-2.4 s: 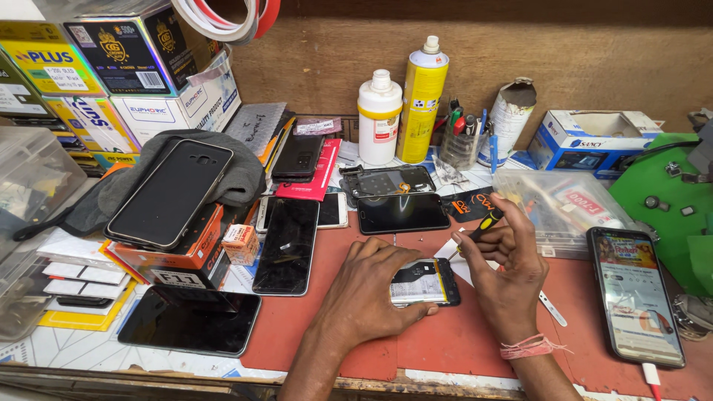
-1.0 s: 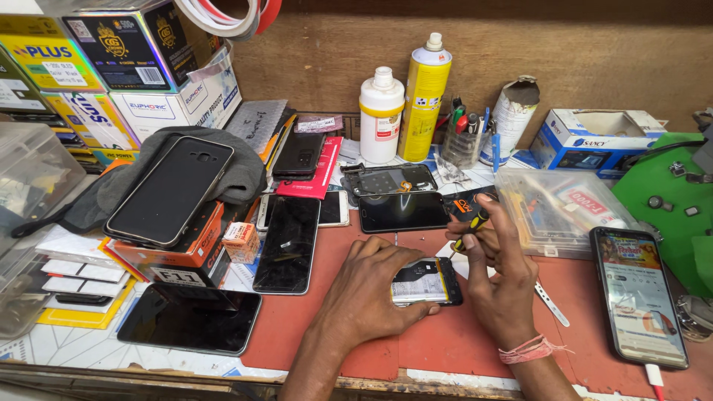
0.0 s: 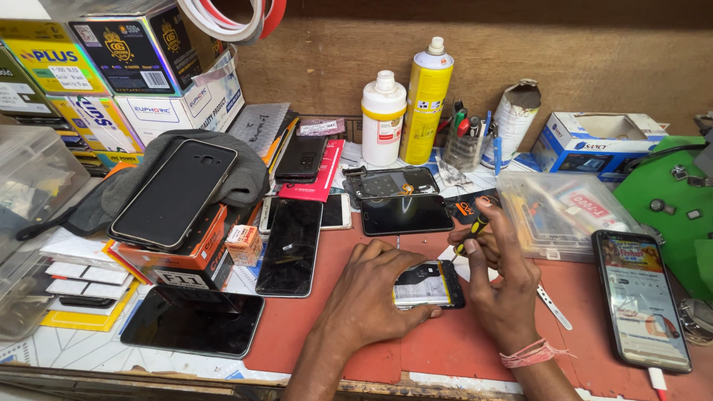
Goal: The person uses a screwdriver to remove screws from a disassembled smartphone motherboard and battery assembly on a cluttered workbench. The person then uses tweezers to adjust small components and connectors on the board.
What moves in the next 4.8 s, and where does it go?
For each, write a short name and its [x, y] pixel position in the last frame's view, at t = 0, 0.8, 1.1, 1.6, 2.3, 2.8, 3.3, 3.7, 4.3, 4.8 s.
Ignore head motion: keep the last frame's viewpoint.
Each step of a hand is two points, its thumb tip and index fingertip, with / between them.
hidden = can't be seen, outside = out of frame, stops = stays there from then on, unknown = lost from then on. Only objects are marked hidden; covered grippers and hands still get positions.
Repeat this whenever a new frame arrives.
right hand: [470, 243]/[484, 201] [466, 239]/[488, 196] [463, 242]/[485, 201] [460, 239]/[489, 199] [458, 238]/[494, 197] [457, 239]/[495, 197] [471, 240]/[494, 195] [463, 240]/[498, 200] [463, 242]/[489, 196] [461, 244]/[492, 202]

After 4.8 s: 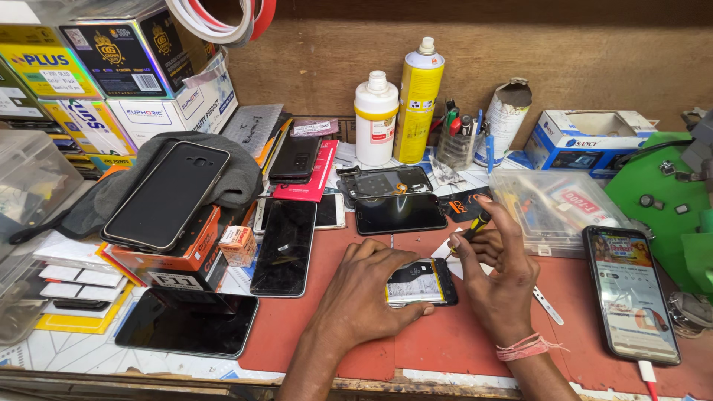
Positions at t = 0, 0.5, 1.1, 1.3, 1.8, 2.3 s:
yellow and black screwdriver: [469, 233] [501, 225] [493, 228] [493, 228] [494, 229] [491, 237]
right hand: [455, 241]/[485, 198] [496, 218]/[549, 190] [483, 225]/[523, 195] [484, 224]/[522, 194] [484, 224]/[522, 195] [489, 223]/[517, 204]

